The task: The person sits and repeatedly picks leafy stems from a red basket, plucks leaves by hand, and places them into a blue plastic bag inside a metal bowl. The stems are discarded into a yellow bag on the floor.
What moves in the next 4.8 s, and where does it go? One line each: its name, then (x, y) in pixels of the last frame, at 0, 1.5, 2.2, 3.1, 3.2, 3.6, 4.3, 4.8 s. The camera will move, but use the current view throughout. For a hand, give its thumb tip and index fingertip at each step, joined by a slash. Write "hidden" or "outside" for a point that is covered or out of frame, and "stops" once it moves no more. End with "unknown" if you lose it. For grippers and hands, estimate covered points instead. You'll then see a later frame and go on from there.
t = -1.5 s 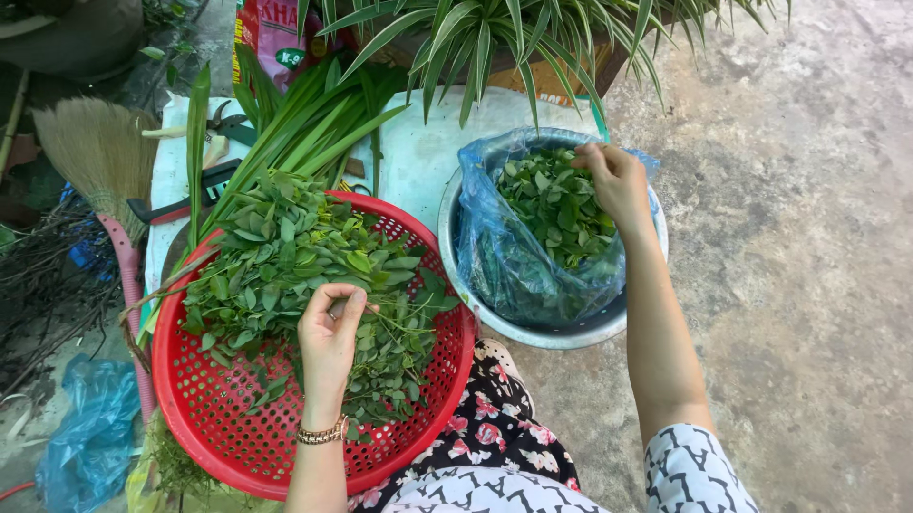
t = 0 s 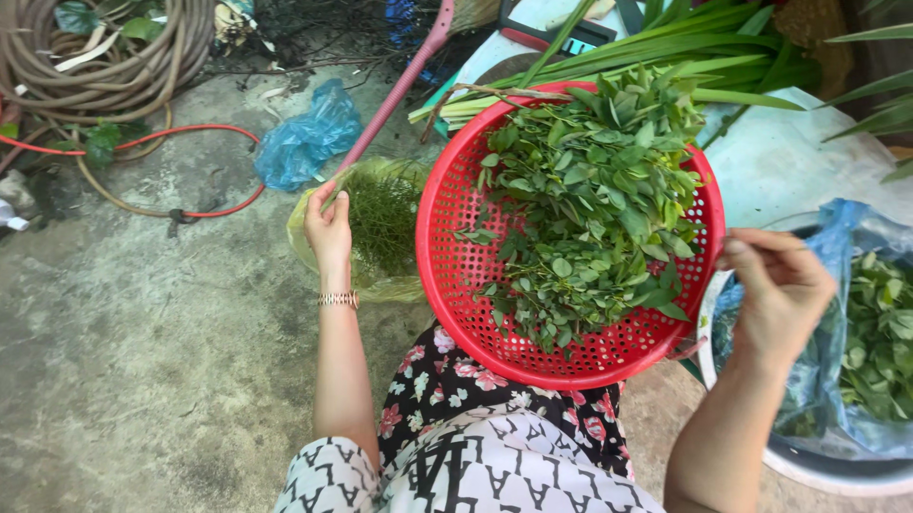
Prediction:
small green leafy stem: hidden (613, 285) (561, 285) (587, 294) (590, 300) (594, 302) (624, 309) (617, 298)
left hand: (345, 193)/(334, 182) (574, 275)/(569, 269) (548, 258)/(553, 262) (585, 302)/(601, 286) (586, 303)/(594, 291) (578, 295)/(577, 291) (595, 266)/(601, 250) (576, 241)/(597, 237)
right hand: (728, 243)/(735, 234) (635, 296)/(639, 287) (573, 287)/(581, 287) (581, 318)/(595, 248) (584, 322)/(597, 256) (586, 308)/(597, 297) (636, 326)/(648, 323) (631, 320)/(643, 316)

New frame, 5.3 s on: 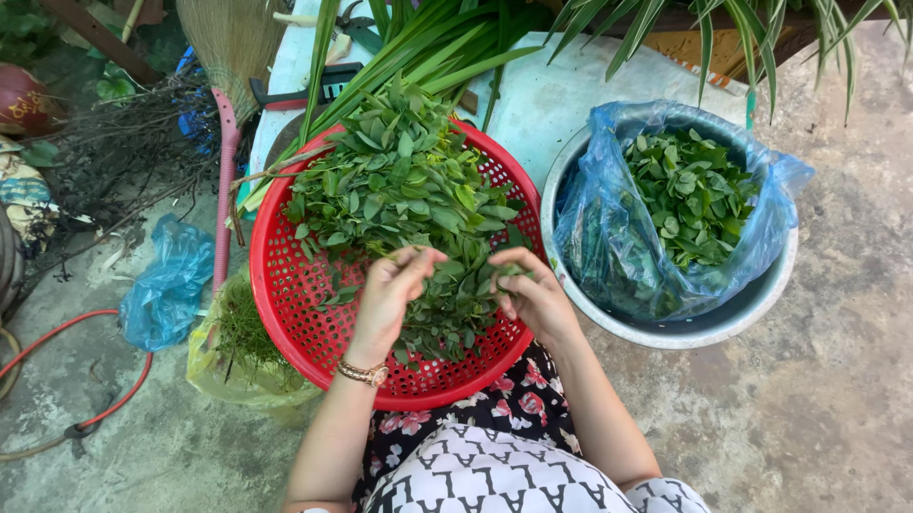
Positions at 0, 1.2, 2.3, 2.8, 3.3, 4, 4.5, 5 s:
small green leafy stem: (468, 274) (439, 266) (208, 358) hidden hidden hidden hidden hidden
green leafy stem: hidden hidden hidden hidden hidden (475, 263) (465, 284) (443, 327)
left hand: (424, 255)/(437, 259) (454, 267)/(464, 277) (233, 309)/(226, 325) (304, 317)/(304, 306) (421, 310)/(415, 286) (408, 293)/(402, 281) (462, 285)/(453, 274) (454, 296)/(452, 291)
right hand: (504, 280)/(497, 271) (725, 157)/(723, 147) unknown

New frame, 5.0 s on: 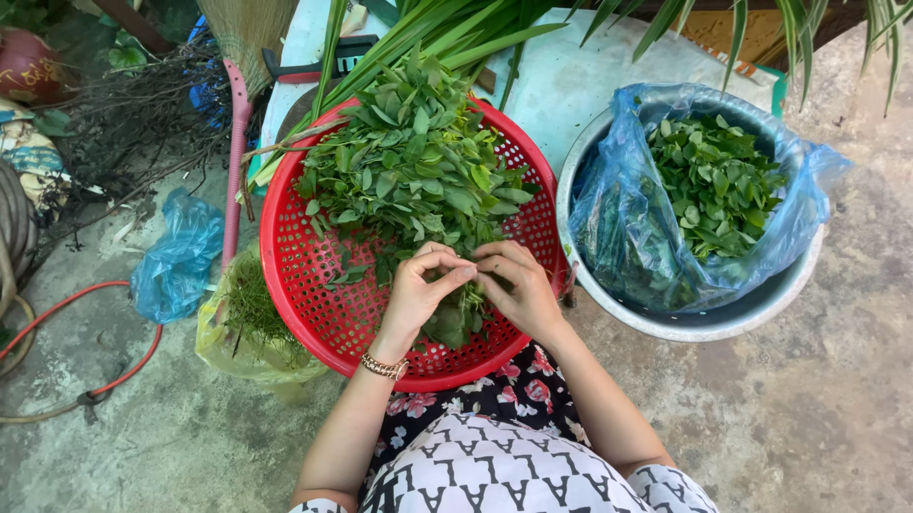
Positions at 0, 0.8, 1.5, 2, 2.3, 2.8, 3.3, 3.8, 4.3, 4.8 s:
green leafy stem: (459, 302) (449, 314) (458, 293) (484, 300) (487, 311) (462, 322) (447, 274) (391, 221) (400, 238) (426, 274)
left hand: (472, 272)/(470, 267) (402, 256)/(407, 258) (459, 258)/(461, 250) (473, 265)/(482, 255) (470, 268)/(477, 261) (458, 272)/(461, 265) (395, 227)/(397, 224) (385, 222)/(390, 220) (400, 242)/(406, 232) (442, 277)/(439, 267)
right hand: (477, 280)/(479, 267) (454, 306)/(459, 331) (465, 278)/(469, 265) (493, 272)/(494, 275) (487, 273)/(487, 278) (472, 279)/(456, 280) (483, 299)/(478, 323) (771, 159)/(762, 166) (753, 128)/(760, 147) (741, 151)/(728, 139)

